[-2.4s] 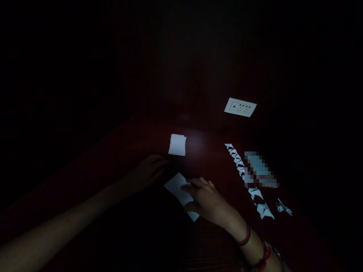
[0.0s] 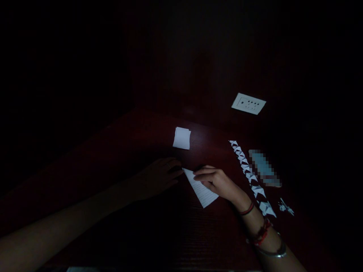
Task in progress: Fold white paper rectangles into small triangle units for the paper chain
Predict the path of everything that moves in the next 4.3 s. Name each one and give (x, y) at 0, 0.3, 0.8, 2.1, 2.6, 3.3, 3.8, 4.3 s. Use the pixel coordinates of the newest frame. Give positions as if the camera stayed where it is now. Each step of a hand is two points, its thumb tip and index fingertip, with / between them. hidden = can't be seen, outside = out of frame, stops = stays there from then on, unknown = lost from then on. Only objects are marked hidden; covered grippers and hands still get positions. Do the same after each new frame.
left hand: (177, 181)/(184, 173) (177, 185)/(186, 175) (176, 190)/(183, 177) (174, 189)/(184, 181) (176, 187)/(188, 176) (175, 188)/(186, 181) (172, 184)/(184, 179) (173, 184)/(183, 181)

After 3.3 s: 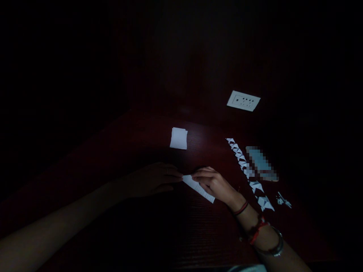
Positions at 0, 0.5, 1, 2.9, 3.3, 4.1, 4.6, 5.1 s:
white lined paper rectangle: (199, 187) (198, 187) (198, 188) (197, 187) (198, 186) (201, 186) (200, 191) (201, 196)
right hand: (198, 183)/(191, 182) (198, 183)/(191, 182) (198, 183)/(191, 183) (197, 180)/(182, 177) (203, 180)/(189, 177) (212, 175)/(205, 174) (192, 180)/(192, 179) (194, 178)/(190, 180)

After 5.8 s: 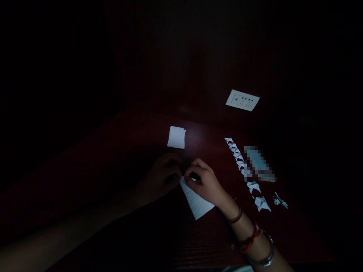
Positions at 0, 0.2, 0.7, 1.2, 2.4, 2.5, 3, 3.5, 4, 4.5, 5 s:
white lined paper rectangle: (197, 199) (195, 195) (193, 186) (192, 195) (192, 203) (188, 201) (184, 176) (189, 190) (186, 191) (178, 188) (177, 188)
left hand: (178, 175)/(181, 177) (176, 174)/(179, 178) (172, 172)/(175, 174) (177, 176)/(181, 177) (174, 175)/(178, 177) (173, 172)/(175, 175) (165, 158)/(166, 160) (179, 176)/(187, 168) (176, 188)/(186, 185) (172, 179)/(182, 177) (172, 179)/(184, 177)
right hand: (189, 178)/(186, 179) (196, 179)/(194, 181) (205, 175)/(201, 173) (190, 178)/(186, 179) (188, 180)/(184, 181) (189, 180)/(187, 182) (202, 171)/(199, 172) (195, 171)/(193, 173) (199, 174)/(193, 172) (195, 180)/(189, 183) (195, 183)/(188, 186)

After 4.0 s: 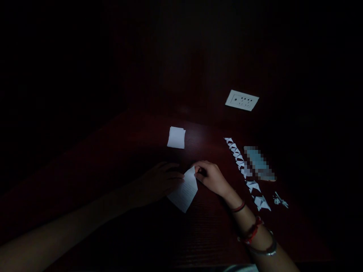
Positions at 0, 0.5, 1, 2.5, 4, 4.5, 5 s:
white lined paper rectangle: (185, 190) (177, 187) (176, 188) (177, 188) (177, 188) (177, 188) (187, 187)
left hand: (176, 188)/(185, 184) (171, 178)/(182, 177) (172, 179)/(184, 177) (170, 183)/(184, 180) (171, 183)/(185, 180) (172, 183)/(184, 179) (174, 197)/(184, 180)
right hand: (198, 174)/(192, 171) (194, 180)/(188, 182) (194, 183)/(187, 186) (201, 180)/(188, 185) (194, 181)/(182, 180) (205, 182)/(199, 186) (195, 180)/(188, 174)

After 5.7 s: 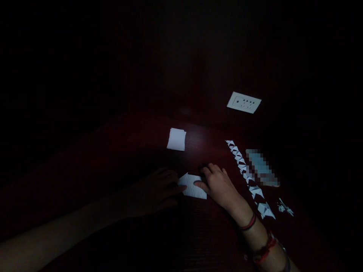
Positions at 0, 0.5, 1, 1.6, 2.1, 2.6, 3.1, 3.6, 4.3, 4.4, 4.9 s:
white lined paper rectangle: (192, 186) (192, 184) (187, 186) (186, 187) (185, 187) (184, 189) (186, 189) (189, 182) (189, 176) (190, 177) (191, 180)
left hand: (174, 201)/(186, 188) (174, 201)/(185, 186) (173, 197)/(182, 183) (174, 199)/(184, 183) (173, 197)/(184, 181) (174, 196)/(184, 182) (174, 198)/(185, 182) (173, 196)/(185, 177) (175, 177)/(178, 171) (175, 176)/(178, 169) (179, 194)/(187, 180)
right hand: (195, 182)/(200, 172) (200, 178)/(201, 174) (194, 191)/(185, 189) (194, 197)/(186, 195) (193, 198)/(186, 197) (193, 199)/(186, 197) (193, 199)/(185, 189) (197, 189)/(188, 181) (200, 183)/(191, 180) (198, 182)/(190, 179) (197, 185)/(195, 174)

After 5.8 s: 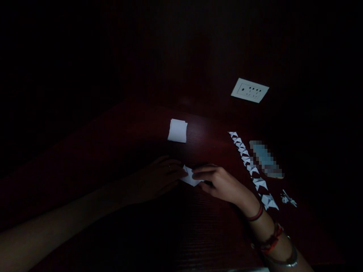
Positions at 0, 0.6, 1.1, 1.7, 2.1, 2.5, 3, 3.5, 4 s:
white lined paper rectangle: (191, 176) (190, 177) (193, 178) (193, 177) (191, 177) (190, 171) (188, 179) (184, 184) (183, 185)
left hand: (177, 182)/(188, 177) (178, 183)/(189, 176) (179, 183)/(190, 176) (179, 183)/(189, 176) (180, 181)/(187, 173) (179, 165)/(185, 165) (185, 175)/(189, 172) (181, 177)/(188, 173) (182, 177)/(188, 174)
right hand: (202, 183)/(191, 181) (202, 186)/(191, 184) (198, 193)/(190, 175) (208, 193)/(207, 186) (213, 181)/(207, 173) (202, 174)/(197, 172) (200, 175)/(198, 175) (197, 178)/(192, 178) (195, 178)/(191, 178)

